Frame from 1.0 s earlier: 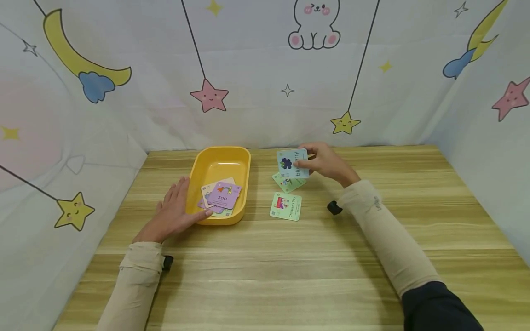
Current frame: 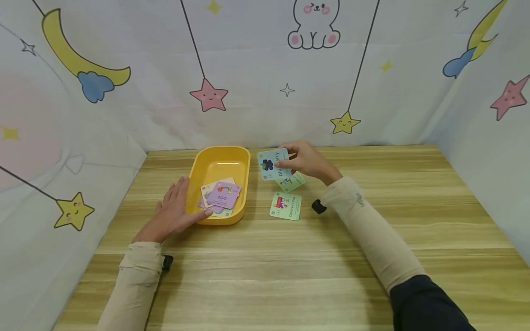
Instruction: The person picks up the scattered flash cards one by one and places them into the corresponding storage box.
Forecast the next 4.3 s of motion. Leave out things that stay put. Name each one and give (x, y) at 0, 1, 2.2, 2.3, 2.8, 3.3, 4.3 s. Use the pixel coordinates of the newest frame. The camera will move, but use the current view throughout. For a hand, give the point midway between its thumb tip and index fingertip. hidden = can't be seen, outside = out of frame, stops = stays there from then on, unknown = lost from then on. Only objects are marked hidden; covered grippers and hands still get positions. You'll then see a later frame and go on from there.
blue blueberry flash card: (274, 165) (261, 168) (237, 175) (235, 175) (230, 179) (227, 179) (220, 190)
right hand: (270, 162) (256, 166) (234, 172) (233, 173) (227, 177) (224, 177) (240, 162)

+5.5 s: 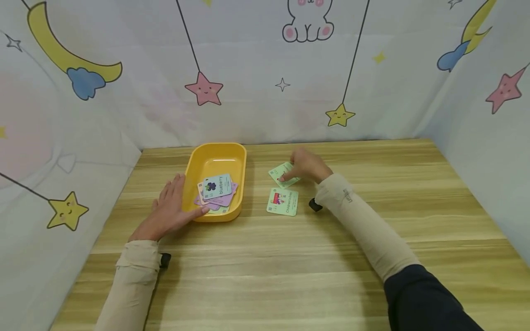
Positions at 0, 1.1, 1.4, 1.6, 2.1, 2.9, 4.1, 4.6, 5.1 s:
green flash card with pale picture: (285, 176) (287, 173) (286, 172) (287, 171) (291, 169) (290, 167) (284, 159) (278, 159) (268, 161)
right hand: (282, 173) (286, 171) (287, 170) (287, 170) (288, 167) (285, 163) (282, 156) (274, 155) (265, 156)

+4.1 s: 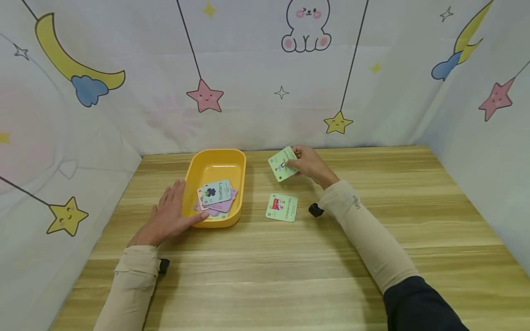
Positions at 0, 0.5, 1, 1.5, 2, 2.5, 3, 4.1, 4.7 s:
green flash card with pale picture: (283, 164) (277, 163) (267, 165) (258, 166) (249, 167) (242, 168) (237, 169) (230, 173) (229, 174)
right hand: (281, 161) (274, 160) (264, 161) (255, 162) (246, 164) (239, 165) (235, 167) (228, 170) (227, 171)

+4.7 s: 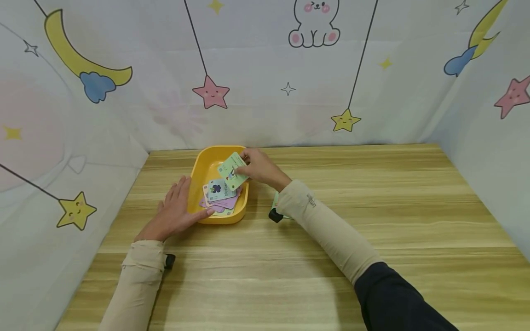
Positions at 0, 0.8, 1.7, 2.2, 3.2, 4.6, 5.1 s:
green flash card with pale picture: (234, 171) (212, 200) stops
green flash card with red picture: (275, 200) (275, 200) (275, 200) (288, 207) (289, 205) (276, 181) (262, 165)
right hand: (232, 168) (232, 170) (262, 183) (276, 200) (282, 198) (275, 172) (264, 157)

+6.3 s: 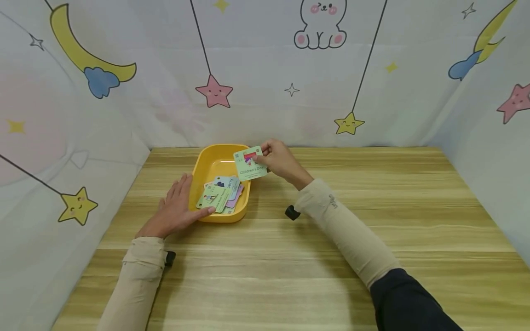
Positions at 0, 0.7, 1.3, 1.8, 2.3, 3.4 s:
green flash card with red picture: (250, 164) (245, 164) (243, 166) (241, 164) (240, 165) (232, 175)
right hand: (252, 157) (247, 157) (244, 160) stops

